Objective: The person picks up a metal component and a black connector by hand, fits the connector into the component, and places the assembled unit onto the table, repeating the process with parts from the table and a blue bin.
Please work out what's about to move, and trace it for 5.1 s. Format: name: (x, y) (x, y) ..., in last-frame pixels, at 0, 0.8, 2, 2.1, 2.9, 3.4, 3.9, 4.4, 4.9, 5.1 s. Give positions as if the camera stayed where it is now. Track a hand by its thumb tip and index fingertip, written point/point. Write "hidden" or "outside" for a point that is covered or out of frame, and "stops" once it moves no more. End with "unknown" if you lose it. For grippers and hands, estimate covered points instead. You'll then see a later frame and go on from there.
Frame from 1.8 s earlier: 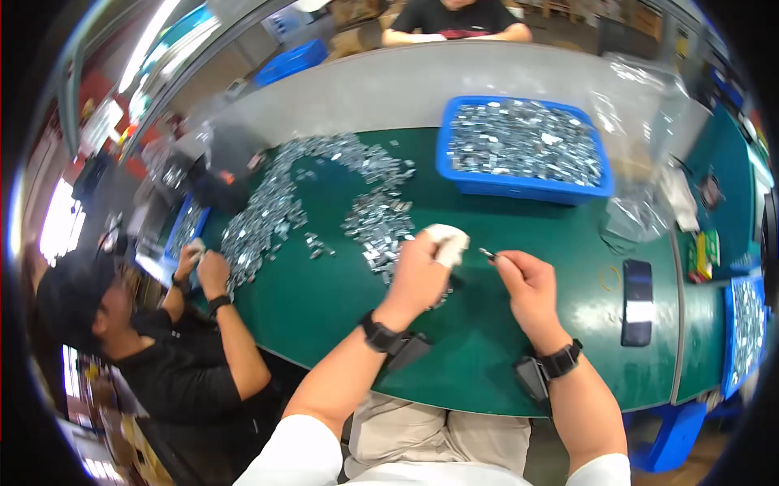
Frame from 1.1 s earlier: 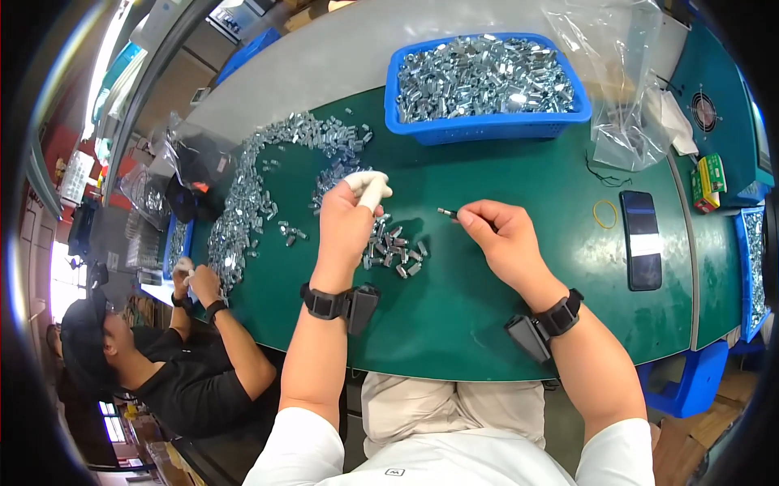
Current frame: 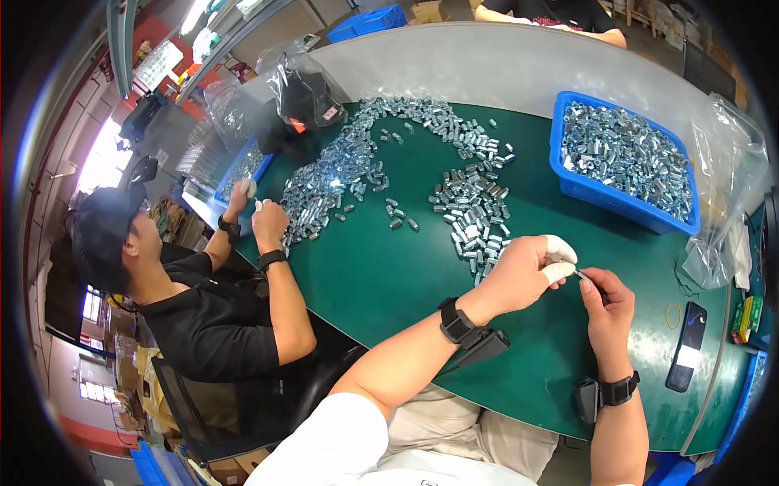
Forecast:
black connector pin with silver tip: (581, 276) (573, 283) (598, 273) (599, 276) (612, 256) (609, 257) (595, 264) (584, 272) (592, 266) (595, 266)
small silver metal sleeve: (568, 267) (555, 275) (586, 258) (586, 261) hidden hidden hidden hidden hidden hidden
left hand: (569, 268)/(574, 262) (562, 279)/(567, 276) (588, 259)/(583, 261) (589, 260)/(584, 261) (639, 129)/(638, 126) (570, 264)/(573, 249) (575, 264)/(581, 253) (570, 267)/(577, 261) (583, 258)/(588, 257) (587, 256)/(590, 256)
right hand: (586, 280)/(582, 276) (581, 287)/(578, 292) (602, 274)/(590, 280) (604, 275)/(591, 281) (620, 261)/(609, 264) (618, 263)/(608, 267) (605, 271)/(597, 273) (592, 274)/(590, 275) (601, 269)/(597, 268) (601, 272)/(597, 271)

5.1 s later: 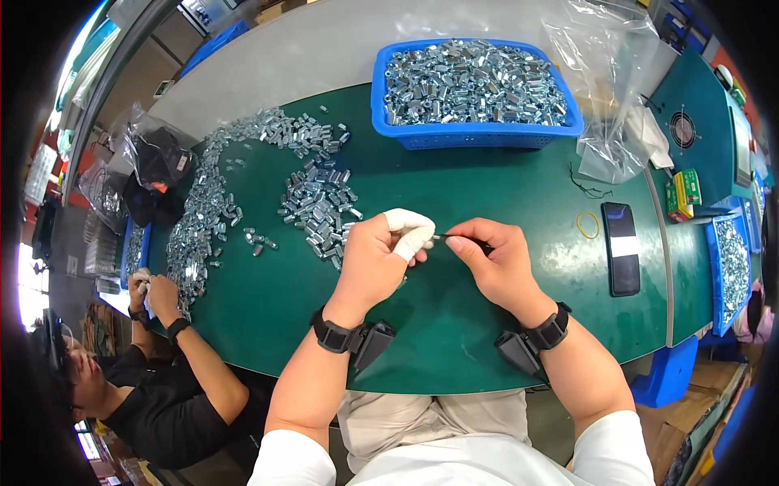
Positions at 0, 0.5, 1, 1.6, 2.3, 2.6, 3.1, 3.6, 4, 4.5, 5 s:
black connector pin with silver tip: (443, 237) (449, 232) (452, 229) (457, 223) (477, 206) (456, 222) (446, 225) (447, 228) (442, 225) (455, 226) (516, 218)
small silver metal sleeve: (428, 239) (436, 232) (436, 227) (439, 220) hidden hidden hidden hidden hidden hidden hidden
small silver metal sleeve: hidden hidden hidden hidden hidden hidden hidden (423, 217) (420, 220) (437, 222) (485, 217)
left hand: (426, 231)/(431, 228) (434, 227)/(440, 220) (431, 222)/(434, 231) (435, 211)/(438, 212) (437, 139)/(435, 129) (417, 240)/(417, 230) (417, 213)/(419, 207) (417, 210)/(420, 206) (420, 216)/(422, 209) (430, 228)/(434, 213) (485, 209)/(482, 220)
right hand: (452, 242)/(449, 242) (458, 234)/(454, 236) (464, 228)/(456, 233) (473, 224)/(460, 230) (491, 209)/(476, 219) (472, 224)/(458, 232) (461, 233)/(451, 232) (458, 239)/(451, 233) (455, 231)/(449, 228) (466, 227)/(463, 230) (529, 213)/(523, 214)

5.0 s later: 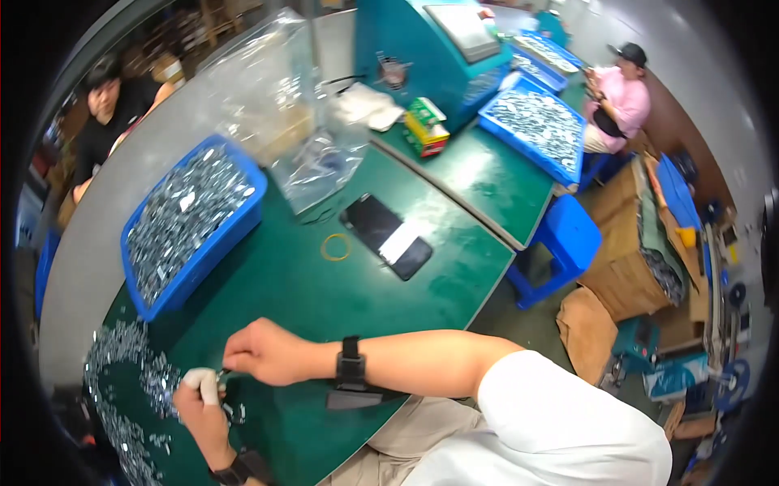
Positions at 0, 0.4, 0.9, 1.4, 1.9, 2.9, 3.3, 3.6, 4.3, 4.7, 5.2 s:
black connector pin with silver tip: (225, 372) (234, 357) (209, 351) (199, 376) (205, 371) (238, 341) (244, 347) (239, 352) (237, 347) (243, 350) (242, 359)
small silver metal sleeve: (217, 378) (222, 361) hidden hidden hidden hidden hidden hidden hidden hidden hidden
small silver metal sleeve: hidden hidden hidden hidden hidden (220, 350) (225, 356) (228, 354) (226, 353) (233, 355) (229, 366)
left hand: (211, 373)/(218, 381) (208, 358)/(214, 363) (165, 340)/(167, 336) (150, 369)/(146, 353) (228, 425)/(215, 410) (209, 354)/(209, 346) (212, 356)/(215, 351) (226, 357)/(223, 351) (227, 358)/(224, 348) (231, 359)/(229, 352) (217, 357)/(225, 368)
right hand: (229, 360)/(232, 359) (241, 352)/(245, 353) (217, 345)/(219, 346) (206, 373)/(208, 375) (213, 369)/(214, 369) (245, 346)/(243, 341) (246, 352)/(245, 348) (248, 353)/(252, 353) (245, 345)/(250, 342) (250, 346)/(258, 347) (245, 349)/(255, 351)

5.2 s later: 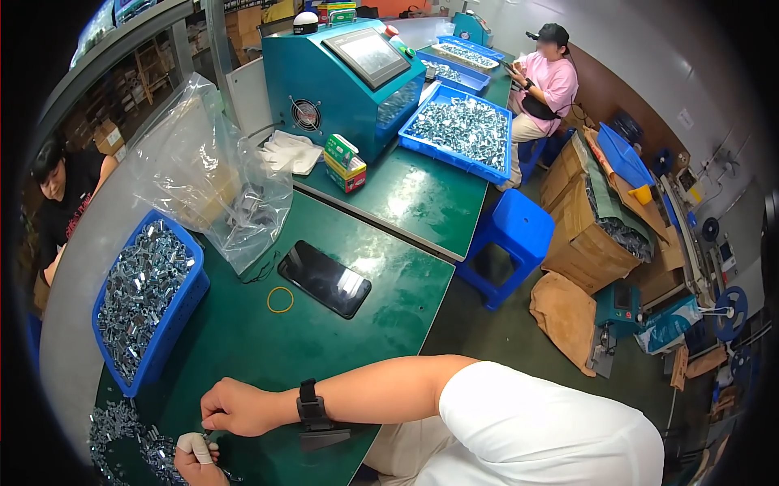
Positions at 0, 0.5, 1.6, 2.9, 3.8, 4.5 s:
black connector pin with silver tip: (208, 434) (199, 439) (180, 443) (198, 421) (205, 422) (198, 428)
left hand: (191, 434)/(201, 442) (185, 442)/(192, 449) (129, 443)/(129, 434) (188, 425)/(183, 420) (201, 431)/(193, 425) (184, 429)/(187, 428)
right hand: (208, 425)/(218, 425) (202, 432)/(210, 433) (186, 439)/(188, 437) (209, 420)/(210, 416) (207, 417)/(219, 419) (205, 423)/(213, 423)

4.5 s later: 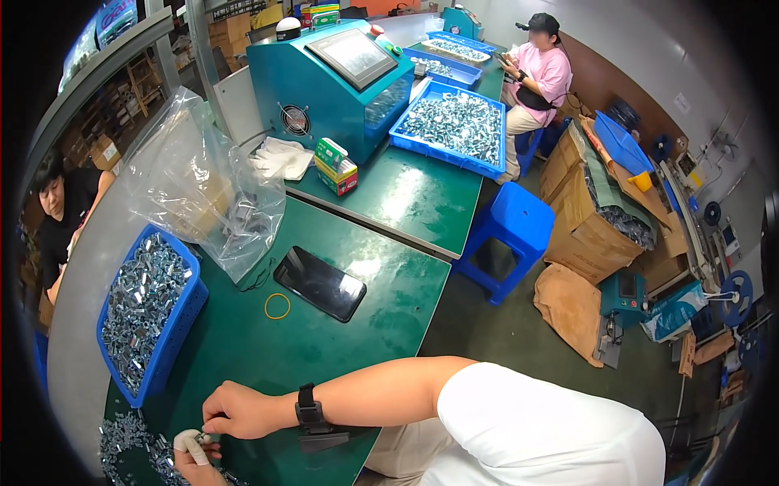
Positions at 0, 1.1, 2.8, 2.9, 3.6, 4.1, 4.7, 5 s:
black connector pin with silver tip: (203, 434) (190, 445) (185, 463) (184, 462) (186, 480) (192, 479) (189, 475) (194, 469)
small silver metal sleeve: (200, 439) (183, 451) hidden hidden hidden hidden hidden hidden
left hand: (190, 436)/(194, 435) (173, 450)/(181, 450) (188, 483)/(181, 475) (186, 481)/(181, 473) (172, 477)/(174, 475) (189, 485)/(186, 479) (192, 483)/(185, 475) (194, 479)/(185, 472)
right hand: (209, 429)/(217, 429) (194, 441)/(200, 442) (186, 457)/(193, 460) (186, 457)/(193, 460) (191, 479)/(191, 477) (197, 480)/(195, 477) (190, 472)/(195, 471) (194, 467)/(198, 467)

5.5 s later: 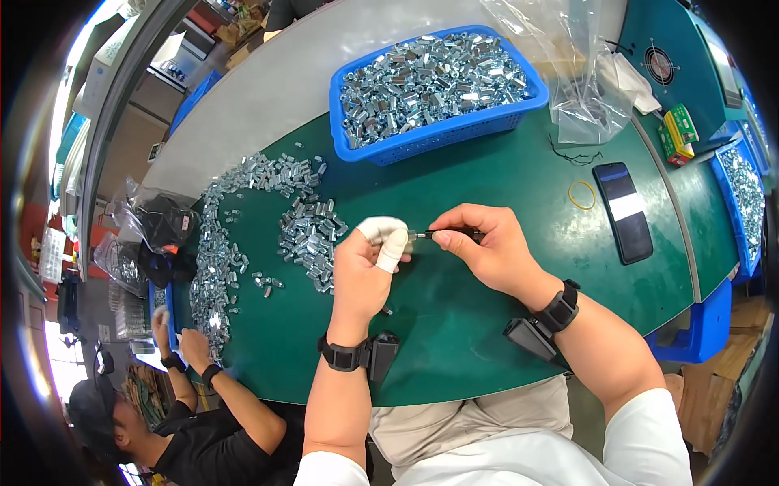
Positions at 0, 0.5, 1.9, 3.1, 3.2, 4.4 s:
left hand: (405, 237)/(404, 230) (411, 232)/(410, 237) (393, 304)/(387, 273) (383, 277)/(385, 260) (381, 275)/(383, 259) (402, 231)/(399, 221)
right hand: (440, 236)/(434, 233) (447, 226)/(440, 235) (452, 227)/(451, 240) (448, 231)/(446, 242) (448, 230)/(446, 241) (439, 228)/(436, 232)

